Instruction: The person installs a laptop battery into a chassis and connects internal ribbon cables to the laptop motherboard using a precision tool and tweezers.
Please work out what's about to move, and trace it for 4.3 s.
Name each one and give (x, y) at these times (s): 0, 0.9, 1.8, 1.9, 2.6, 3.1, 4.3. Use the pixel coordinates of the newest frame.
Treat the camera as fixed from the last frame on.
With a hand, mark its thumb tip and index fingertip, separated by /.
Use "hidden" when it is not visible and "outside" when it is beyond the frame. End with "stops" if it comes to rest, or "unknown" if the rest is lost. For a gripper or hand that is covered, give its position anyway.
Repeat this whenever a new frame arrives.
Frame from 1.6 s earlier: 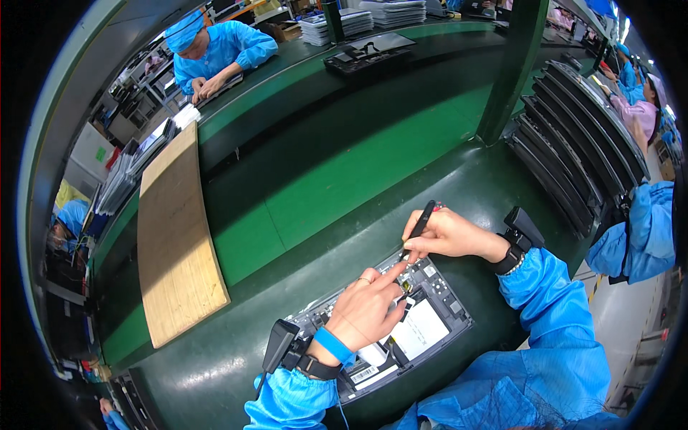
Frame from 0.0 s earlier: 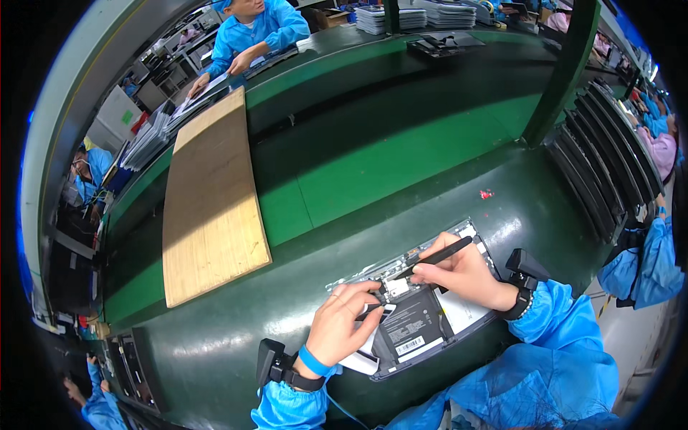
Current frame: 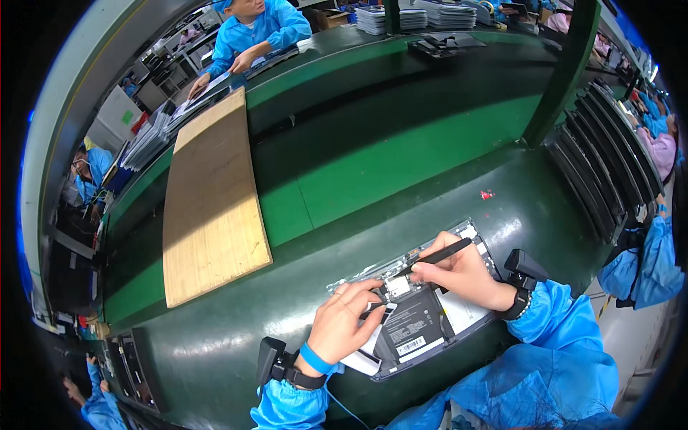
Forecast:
open laptop chassis with battery: (414, 306) (414, 306) (408, 300) (372, 288) (239, 134) stops
black tweezers: (435, 257) (422, 260) (489, 275) (456, 261) (331, 188) (418, 250) (413, 260)
white backing sheet with black tape strips: (364, 346) (371, 349) (365, 381) (331, 384) (340, 332) (393, 310) (389, 301)
left hand: (381, 310)/(377, 304) (381, 317)/(375, 310) (348, 359)/(349, 354) (308, 356)/(309, 341) (334, 311)/(331, 306) (401, 289)/(393, 283) (385, 275)/(381, 275)
right hand: (420, 269)/(424, 260) (402, 267)/(413, 264) (482, 288)/(473, 281) (452, 276)/(446, 272) (323, 195)/(325, 204) (410, 260)/(407, 261) (402, 266)/(395, 255)

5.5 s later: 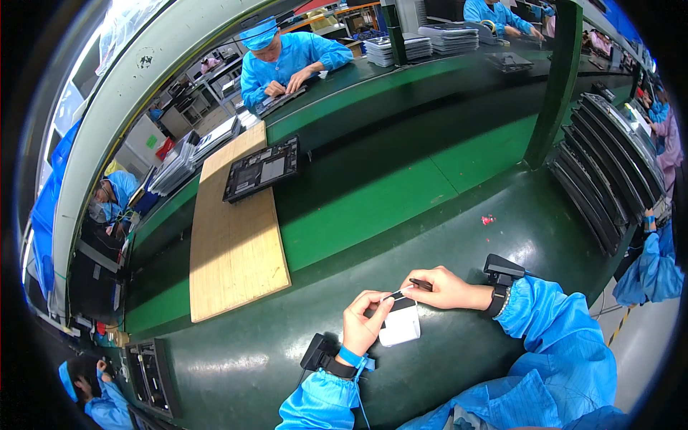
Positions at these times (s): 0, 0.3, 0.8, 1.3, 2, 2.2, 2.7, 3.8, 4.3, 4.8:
right hand: (406, 292)/(406, 288) (407, 294)/(406, 290) (408, 297)/(404, 292) (407, 300)/(403, 293) (407, 302)/(402, 297) (407, 303)/(404, 298) (408, 306)/(403, 302) (407, 306)/(404, 301) stops

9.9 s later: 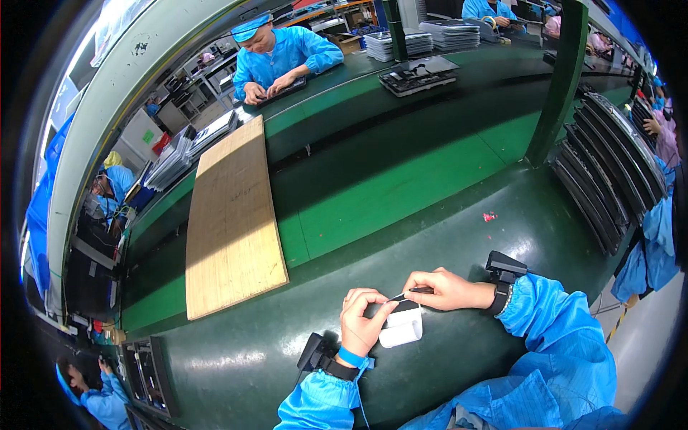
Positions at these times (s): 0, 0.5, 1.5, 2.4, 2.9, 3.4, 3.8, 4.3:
black tweezers: (418, 290) (419, 289) (418, 286) (426, 273) hidden hidden hidden hidden
white backing sheet with black tape strips: (402, 324) (403, 323) (403, 322) (401, 312) (403, 305) (400, 308) (406, 306) (400, 307)
right hand: (409, 297)/(408, 292) (410, 297)/(408, 292) (409, 295)/(407, 290) (412, 279)/(408, 284) (584, 420)/(553, 423) (538, 429)/(538, 416) (537, 415)/(532, 407) (501, 373)/(492, 372)

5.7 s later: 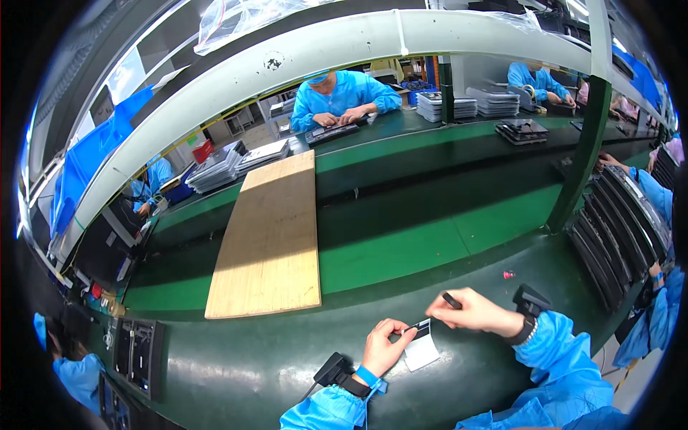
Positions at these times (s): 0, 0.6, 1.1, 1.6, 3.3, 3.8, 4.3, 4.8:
black tweezers: (451, 301) (453, 331) (447, 336) (452, 339) (472, 303) (455, 339) stops
white backing sheet with black tape strips: (419, 346) (412, 360) (419, 369) (419, 368) hidden (418, 366) stops
left hand: (414, 331)/(407, 330) (413, 341)/(407, 338) (421, 350)/(416, 346) (427, 350)/(429, 343) unknown
right hand: (434, 311)/(431, 315) (437, 337)/(431, 323) (438, 344)/(432, 338) (442, 348)/(438, 343) (462, 312)/(454, 324) (443, 351)/(442, 343) stops

